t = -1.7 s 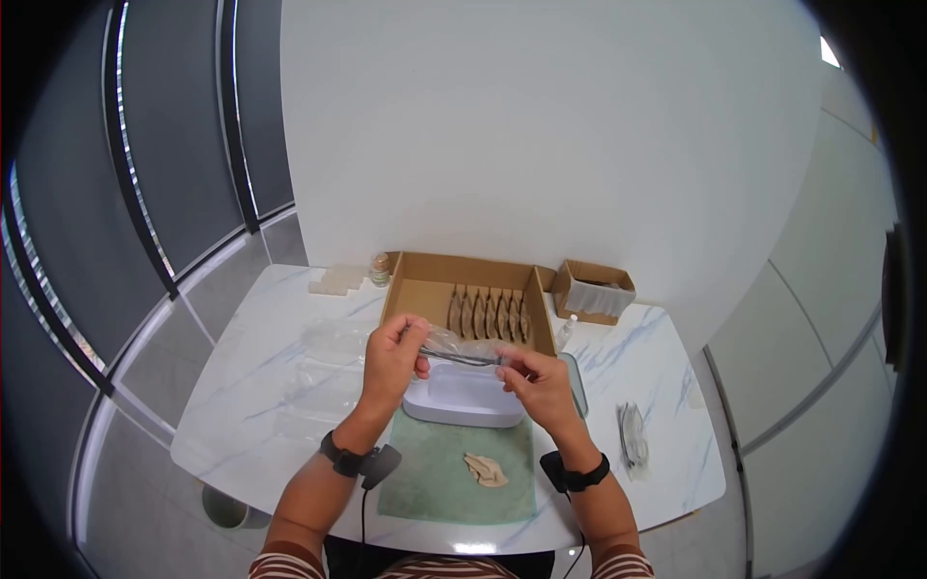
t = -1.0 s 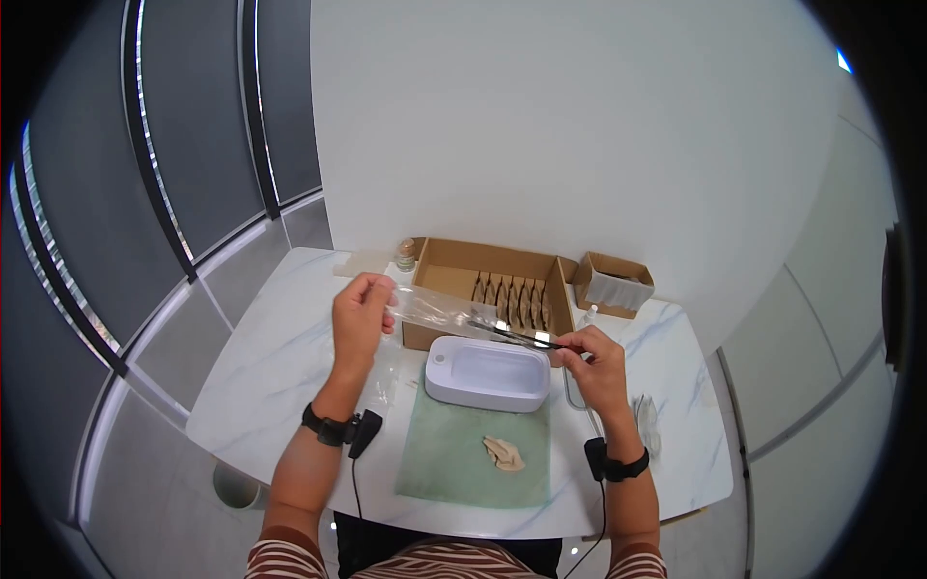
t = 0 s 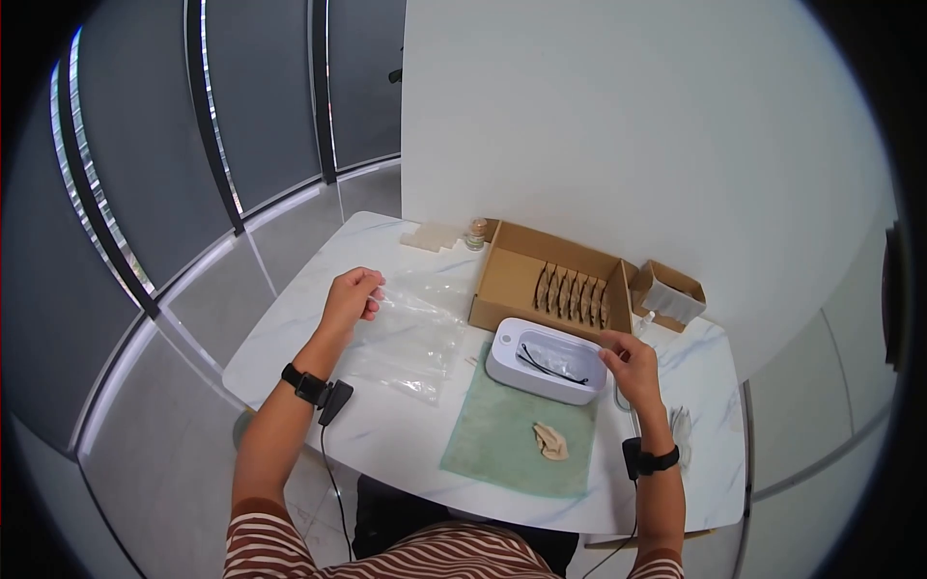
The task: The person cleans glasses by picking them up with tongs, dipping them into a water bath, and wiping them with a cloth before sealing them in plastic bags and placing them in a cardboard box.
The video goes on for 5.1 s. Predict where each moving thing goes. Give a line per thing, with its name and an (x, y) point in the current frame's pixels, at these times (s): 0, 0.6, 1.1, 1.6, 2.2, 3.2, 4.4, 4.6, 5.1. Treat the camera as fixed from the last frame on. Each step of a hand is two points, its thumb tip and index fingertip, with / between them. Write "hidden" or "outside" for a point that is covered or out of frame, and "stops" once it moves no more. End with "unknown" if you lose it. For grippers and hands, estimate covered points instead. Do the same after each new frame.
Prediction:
long metal tongs: (635, 419) (635, 419) (635, 419) (635, 419) (638, 411) (699, 376) (627, 368) (628, 367) (640, 357)
left hand: (377, 274)/(383, 285) (401, 276)/(383, 277) (430, 255)/(416, 261) (508, 267)/(475, 295) (518, 303)/(510, 303) (502, 364)/(505, 341) (489, 254)/(461, 285) (496, 255)/(466, 286) (520, 291)/(493, 298)
right hand: (601, 355)/(605, 337) (608, 354)/(607, 345) (619, 360)/(618, 351) (652, 396)/(658, 379) (629, 423)/(645, 395) (687, 394)/(692, 370) (621, 380)/(616, 367) (624, 379)/(621, 366) (633, 367)/(632, 354)

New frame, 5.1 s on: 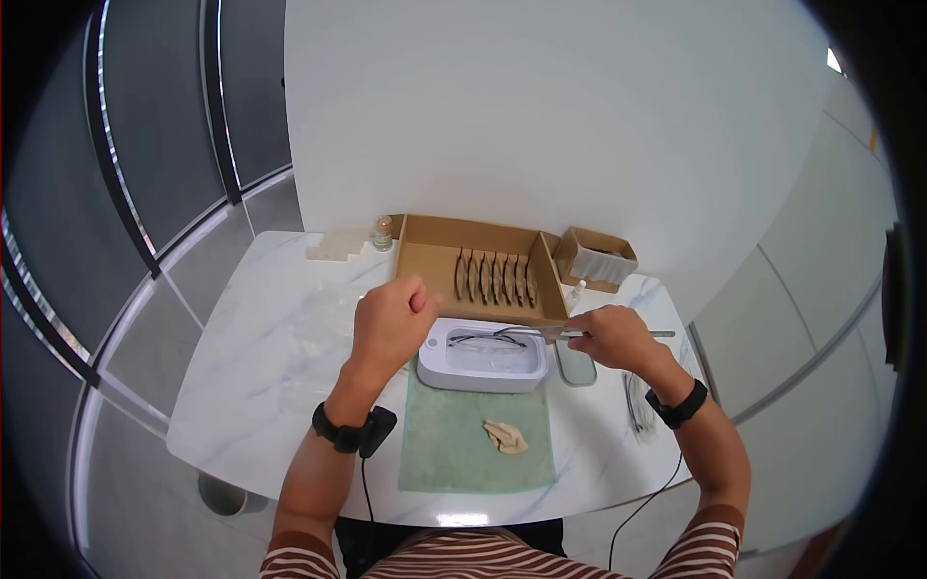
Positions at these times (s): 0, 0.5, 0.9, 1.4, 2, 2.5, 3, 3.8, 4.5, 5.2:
black-framed glasses: (487, 340) (487, 353) (489, 352) (489, 361) (489, 355) (491, 358) stops
long metal tongs: (579, 334) (581, 348) (576, 343) (569, 357) (580, 339) (582, 339) (574, 344) (584, 361) (580, 352) (575, 349)
left hand: (435, 294)/(407, 308) (429, 335)/(414, 334) (434, 346)/(417, 341) stops
right hand: (574, 346)/(571, 332) (581, 363)/(575, 350) (574, 357)/(568, 342) (562, 371)/(559, 355) (576, 353)/(572, 335) (577, 357)/(574, 338) (569, 359)/(564, 343) (579, 377)/(576, 355) (575, 368)/(570, 347) (571, 369)/(562, 348)

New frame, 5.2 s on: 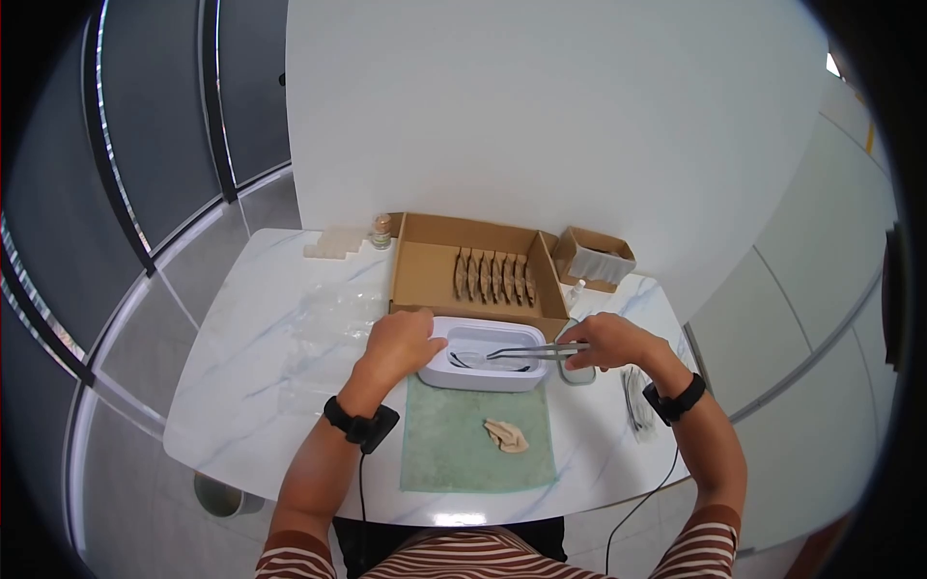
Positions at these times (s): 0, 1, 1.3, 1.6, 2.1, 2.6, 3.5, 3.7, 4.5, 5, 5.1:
black-framed glasses: (490, 363) (489, 363) (489, 363) (490, 360) (488, 339) (488, 340) (488, 350) stops
long metal tongs: (577, 347) (577, 341) (578, 344) (577, 344) (576, 327) (578, 338) (576, 325) (580, 329) (580, 338) (579, 352) (580, 356)
right hand: (572, 367)/(563, 346) (578, 363)/(564, 343) (580, 361)/(566, 342) (580, 361)/(565, 344) (574, 342)/(564, 321) (576, 357)/(566, 335) (576, 341)/(568, 323) (579, 344)/(572, 325) (577, 351)/(570, 334) (574, 366)/(573, 345) (579, 370)/(574, 348)

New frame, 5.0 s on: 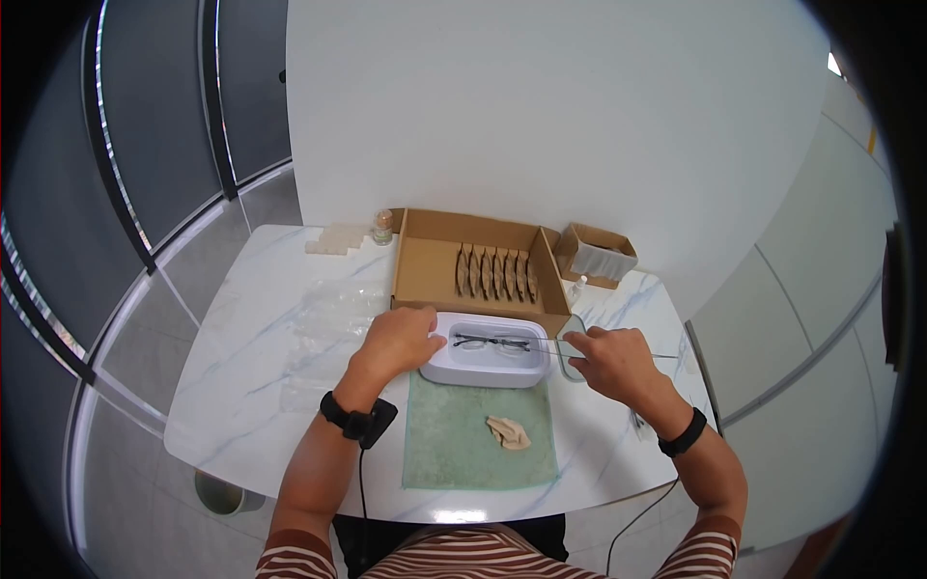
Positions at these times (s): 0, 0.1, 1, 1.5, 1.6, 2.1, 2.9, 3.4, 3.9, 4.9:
long metal tongs: (582, 349) (583, 353) (586, 348) (592, 352) (589, 359) (598, 337) (594, 341) (589, 344) (582, 342) (585, 350)
right hand: (577, 363)/(575, 342) (582, 366)/(577, 345) (585, 353)/(579, 335) (588, 364)/(584, 343) (586, 373)/(580, 353) (593, 352)/(588, 332) (593, 356)/(587, 334) (584, 357)/(579, 339) stops

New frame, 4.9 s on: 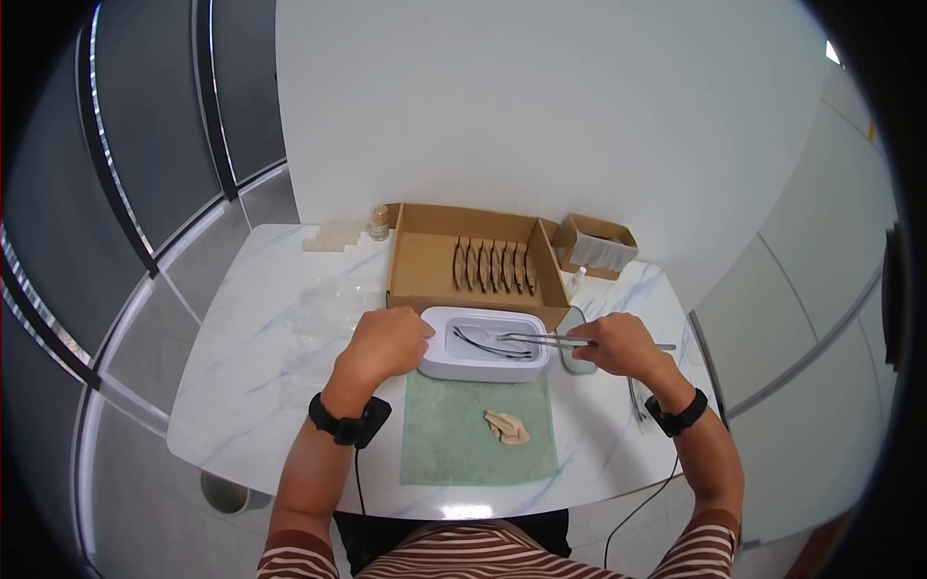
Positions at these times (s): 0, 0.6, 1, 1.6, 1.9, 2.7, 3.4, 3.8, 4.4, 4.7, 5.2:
black-framed glasses: (492, 343) (490, 346) (487, 345) (484, 343) (486, 329) (491, 258) (483, 276) (481, 280) (478, 382) (464, 395) (468, 396)
long metal tongs: (584, 343) (582, 344) (580, 344) (579, 344) (583, 344) (562, 319) (570, 330) (563, 331) (581, 384) (558, 388) (615, 348)
left hand: (418, 345)/(424, 340) (420, 346)/(425, 338) (415, 344)/(425, 339) (418, 339)/(424, 339) (412, 280)/(408, 283) (423, 265)/(423, 267) (437, 267)/(440, 275) (437, 271)/(439, 276) (428, 268)/(433, 273) stops
right hand: (580, 354)/(574, 340) (577, 357)/(572, 342) (577, 357)/(571, 342) (575, 356)/(572, 340) (582, 357)/(576, 342) (560, 337)/(552, 321) (565, 347)/(556, 332) (561, 349)/(553, 334) (578, 395)/(573, 378) (557, 400)/(550, 383) (614, 381)/(609, 351)

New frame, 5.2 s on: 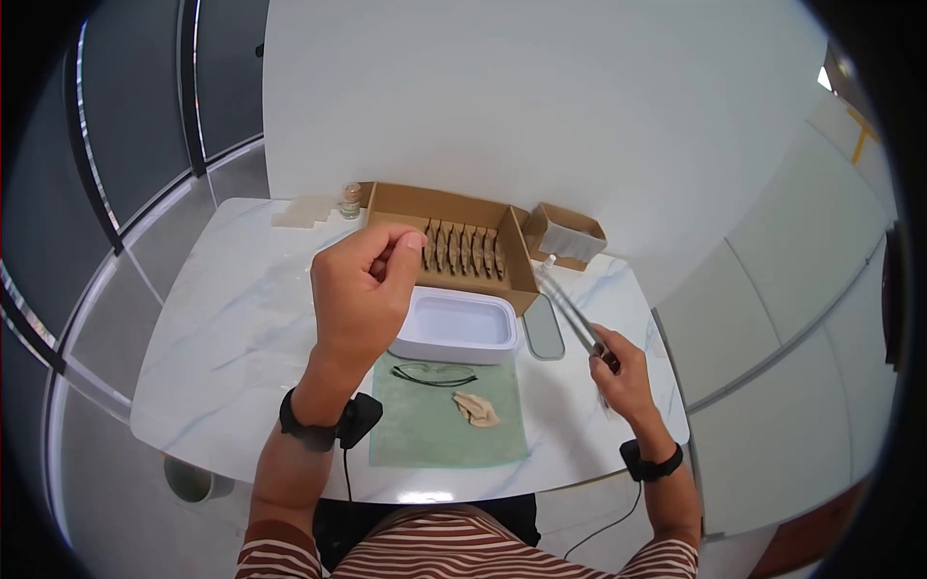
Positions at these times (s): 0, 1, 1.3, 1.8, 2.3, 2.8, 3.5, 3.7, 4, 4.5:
black-framed glasses: (433, 376) (433, 376) (433, 376) (437, 378) (457, 413) (454, 422) (467, 425) (457, 401) (461, 402) (467, 400)
long metal tongs: (587, 331) (562, 358) (570, 359) stops
small beige wiping cloth: (477, 410) (477, 410) (466, 408) (465, 409) (469, 391) (499, 378) (455, 413) (468, 427) (503, 429) (500, 393)
left hand: (411, 237)/(416, 240) (435, 307)/(434, 309) (404, 385)/(404, 378) (401, 384)/(398, 383) (444, 431)/(436, 424) (448, 428)/(442, 423) (445, 395)/(449, 392) (439, 392)/(437, 390) (430, 405)/(427, 398) (440, 418)/(430, 414)
right hand: (584, 364)/(579, 334) (549, 362)/(555, 342) (484, 422)/(476, 406) (479, 414)/(475, 402) (495, 405)/(486, 394) (518, 385)/(515, 375) (475, 424)/(465, 416) (501, 446)/(487, 440) (525, 440)/(516, 434) (501, 389)/(496, 376)

